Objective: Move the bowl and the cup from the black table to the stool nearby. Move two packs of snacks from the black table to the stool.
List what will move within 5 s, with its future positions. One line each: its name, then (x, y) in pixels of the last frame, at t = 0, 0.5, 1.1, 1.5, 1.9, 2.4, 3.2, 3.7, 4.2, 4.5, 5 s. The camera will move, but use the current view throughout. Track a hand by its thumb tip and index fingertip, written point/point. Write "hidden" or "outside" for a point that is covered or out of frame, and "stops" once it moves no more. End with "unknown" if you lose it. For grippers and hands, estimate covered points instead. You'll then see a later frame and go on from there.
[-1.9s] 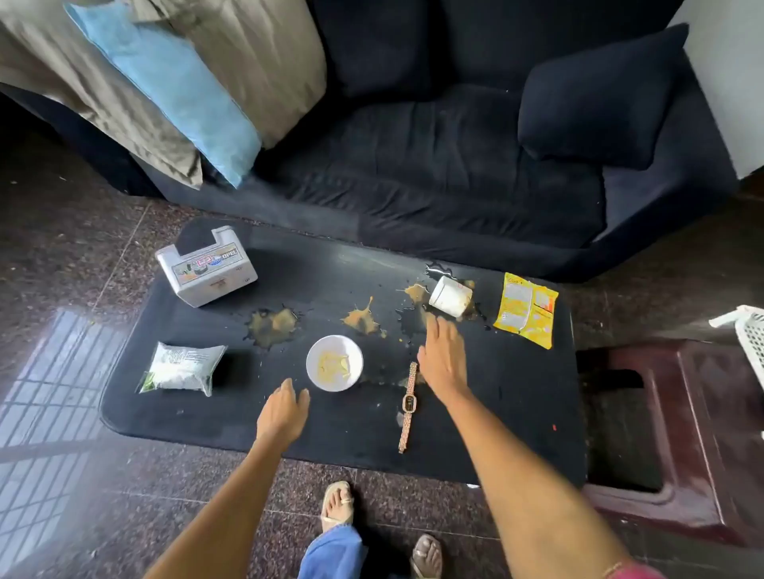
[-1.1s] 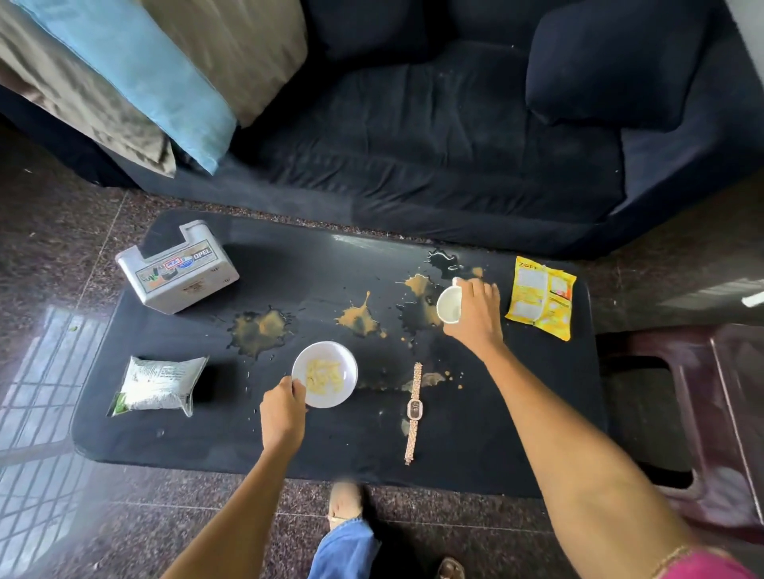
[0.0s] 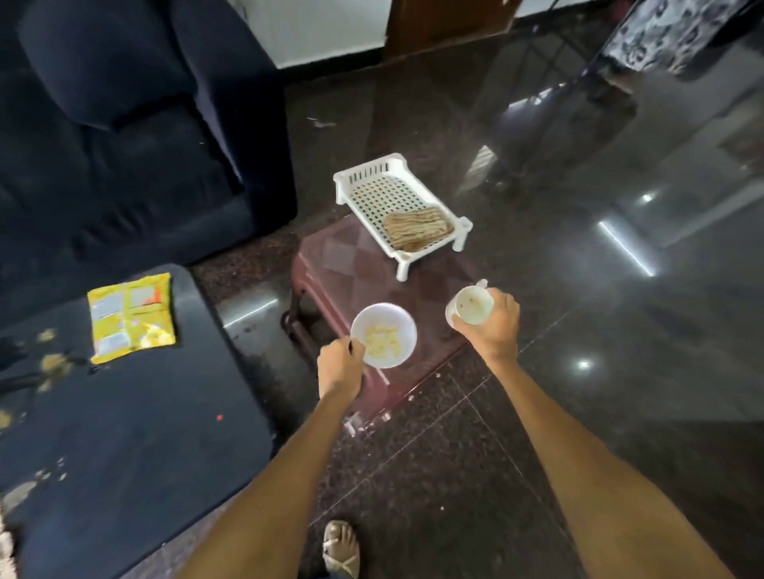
white bowl: (383, 335) (440, 280) (445, 275) stops
white cup: (470, 307) (484, 305) stops
green snack packet: outside outside outside outside outside outside outside outside (40, 361) (48, 354) (53, 381)
left hand: (352, 341)/(355, 358) (420, 286)/(417, 294) (358, 303)/(368, 326) (107, 395)/(128, 416) outside outside outside outside (22, 378)/(20, 368) (25, 363)/(33, 358) (12, 380)/(42, 379)
right hand: (451, 321)/(481, 300) (472, 315)/(501, 296) (414, 302)/(440, 277) (196, 372)/(208, 347) (28, 471)/(35, 447) outside outside outside (48, 375)/(53, 371) (129, 314)/(152, 321) (135, 327)/(147, 321)

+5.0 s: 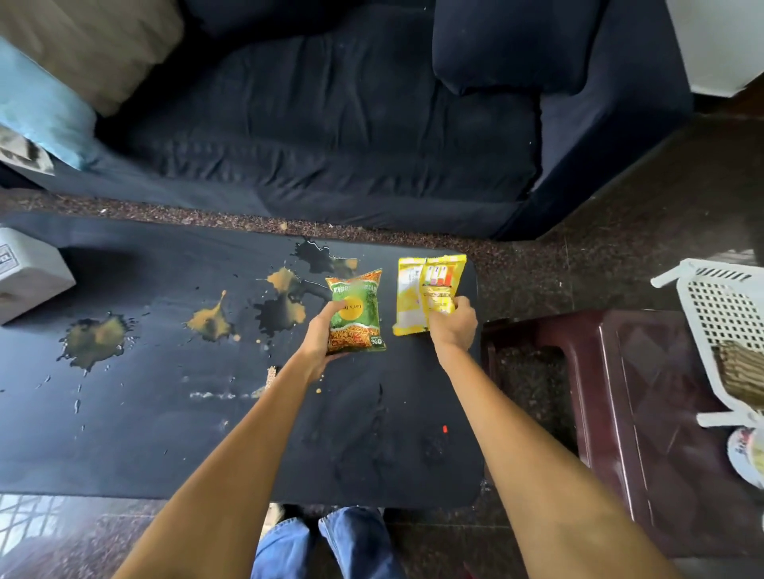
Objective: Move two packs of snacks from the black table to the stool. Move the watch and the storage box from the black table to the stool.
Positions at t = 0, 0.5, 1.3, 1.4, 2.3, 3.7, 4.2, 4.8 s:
green snack packet: (355, 313) (340, 359) (356, 386) (363, 398) (722, 529) outside outside hidden
yellow snack packet: (427, 293) (429, 344) (444, 368) (459, 379) (716, 511) (694, 501) (694, 501) hidden
left hand: (345, 302)/(356, 310) (340, 346)/(341, 353) (353, 403)/(343, 377) (354, 409)/(349, 386) (673, 485)/(664, 475) (679, 474)/(653, 448) (508, 412)/(511, 405) (181, 434)/(196, 425)
right hand: (431, 305)/(441, 306) (439, 375)/(450, 379) (451, 380)/(461, 370) (465, 399)/(476, 383) (740, 531)/(763, 481) (748, 498)/outside (557, 418)/(557, 401) (272, 403)/(281, 394)

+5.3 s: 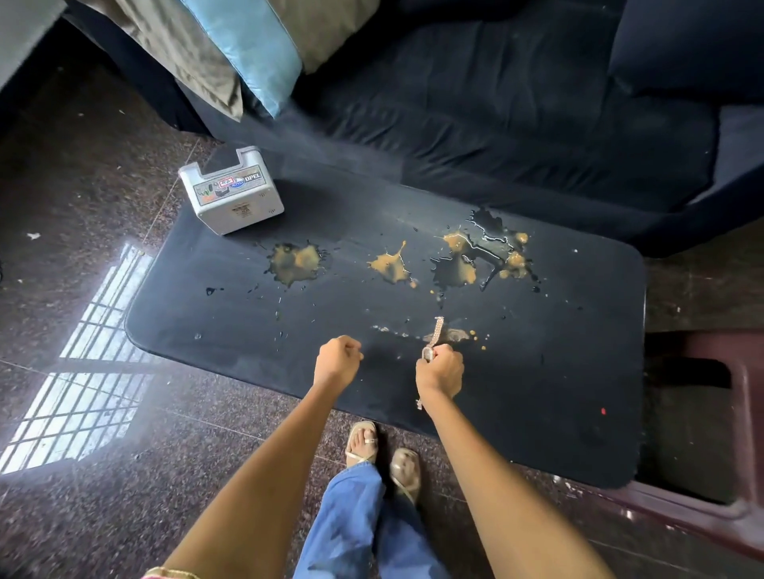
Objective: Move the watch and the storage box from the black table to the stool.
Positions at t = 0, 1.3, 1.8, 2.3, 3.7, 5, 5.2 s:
rose gold wristwatch: (430, 352) (183, 274) (185, 266) (201, 260) (711, 361) outside outside
gray plastic storage box: (230, 192) (230, 192) (234, 180) (268, 196) outside outside outside
left hand: (344, 351)/(357, 349) (174, 254)/(177, 259) (174, 247)/(179, 251) (189, 240)/(197, 248) (739, 359)/(752, 366) outside outside
right hand: (424, 360)/(433, 355) (259, 140)/(275, 163) (236, 150)/(259, 162) (281, 196)/(295, 200) outside outside outside

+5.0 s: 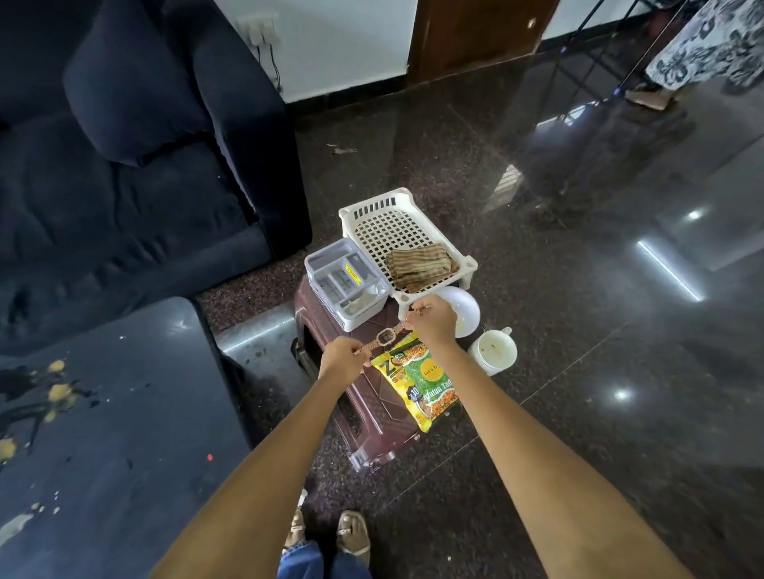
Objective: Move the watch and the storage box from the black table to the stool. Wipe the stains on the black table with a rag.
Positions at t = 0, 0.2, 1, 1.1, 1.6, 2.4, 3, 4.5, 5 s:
brown striped rag: (420, 266) (420, 266) (420, 266) (420, 266) (406, 267) (400, 223) (151, 400) (231, 434) (248, 422)
left hand: (364, 351)/(367, 365) (366, 341)/(371, 351) (332, 361)/(343, 361) (327, 355)/(335, 358) (377, 260)/(379, 259) (373, 248)/(365, 252) (110, 389)/(113, 400) (84, 522)/(62, 467) (84, 522)/(64, 468)
right hand: (413, 316)/(412, 314) (413, 311)/(409, 314) (394, 317)/(398, 315) (385, 313)/(391, 318) (423, 253)/(416, 252) (406, 219)/(412, 217) (117, 401)/(129, 387) (199, 480)/(207, 443) (225, 457)/(231, 426)

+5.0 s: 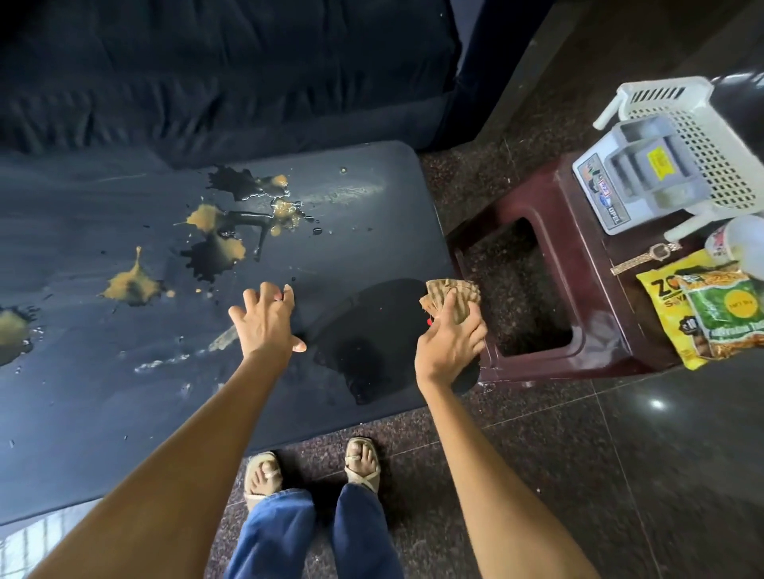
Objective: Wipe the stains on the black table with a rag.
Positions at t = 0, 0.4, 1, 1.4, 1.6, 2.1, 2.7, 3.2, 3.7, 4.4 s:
brown striped rag: (450, 301) (396, 334) (349, 334) (233, 331) (401, 296) (309, 290) (358, 258) (341, 248) (351, 186) (260, 157)
left hand: (304, 343)/(287, 285) (307, 342)/(288, 282) (213, 350)/(209, 290) (202, 324)/(198, 263) (201, 333)/(186, 249) (202, 329)/(175, 232) (200, 330)/(165, 232) (201, 325)/(162, 223) (201, 262)/(156, 192) (162, 224)/(131, 169)
right hand: (438, 327)/(450, 297) (408, 369)/(396, 337) (360, 372)/(349, 332) (248, 374)/(227, 333) (394, 326)/(401, 293) (329, 314)/(310, 291) (364, 284)/(354, 258) (368, 272)/(343, 241) (362, 213)/(353, 185) (282, 189)/(253, 150)

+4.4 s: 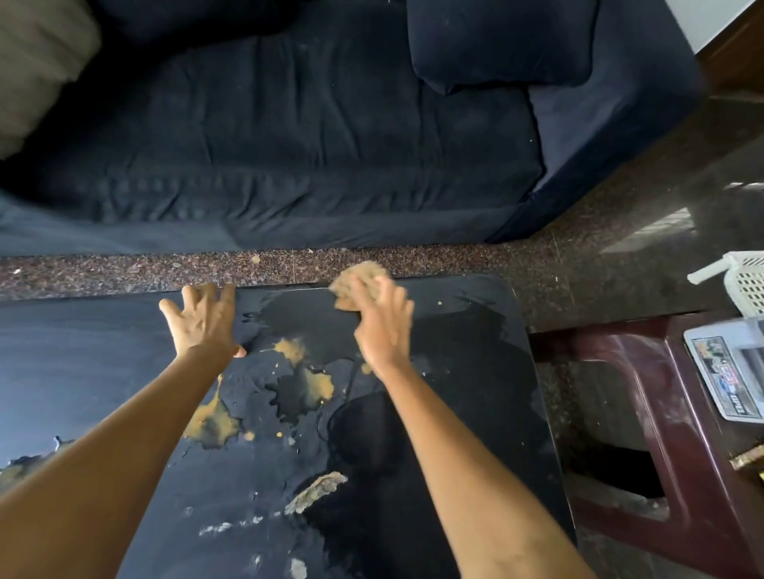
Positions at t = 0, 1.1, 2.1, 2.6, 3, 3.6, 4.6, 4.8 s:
brown striped rag: (359, 285) (519, 311) (456, 363) (433, 421) (518, 472) (527, 532) (309, 391) (394, 377)
left hand: (248, 350)/(225, 287) (234, 354)/(223, 303) (235, 361)/(224, 334) (254, 410)/(237, 382) (274, 438)/(265, 404) (293, 511)/(284, 472) (91, 424)/(79, 377) (87, 393)/(72, 345)
right hand: (376, 319)/(353, 277) (506, 334)/(529, 300) (472, 403)/(458, 361) (444, 471)/(431, 422) (497, 513)/(524, 478) (495, 565)/(533, 529) (318, 430)/(303, 386) (370, 403)/(406, 380)

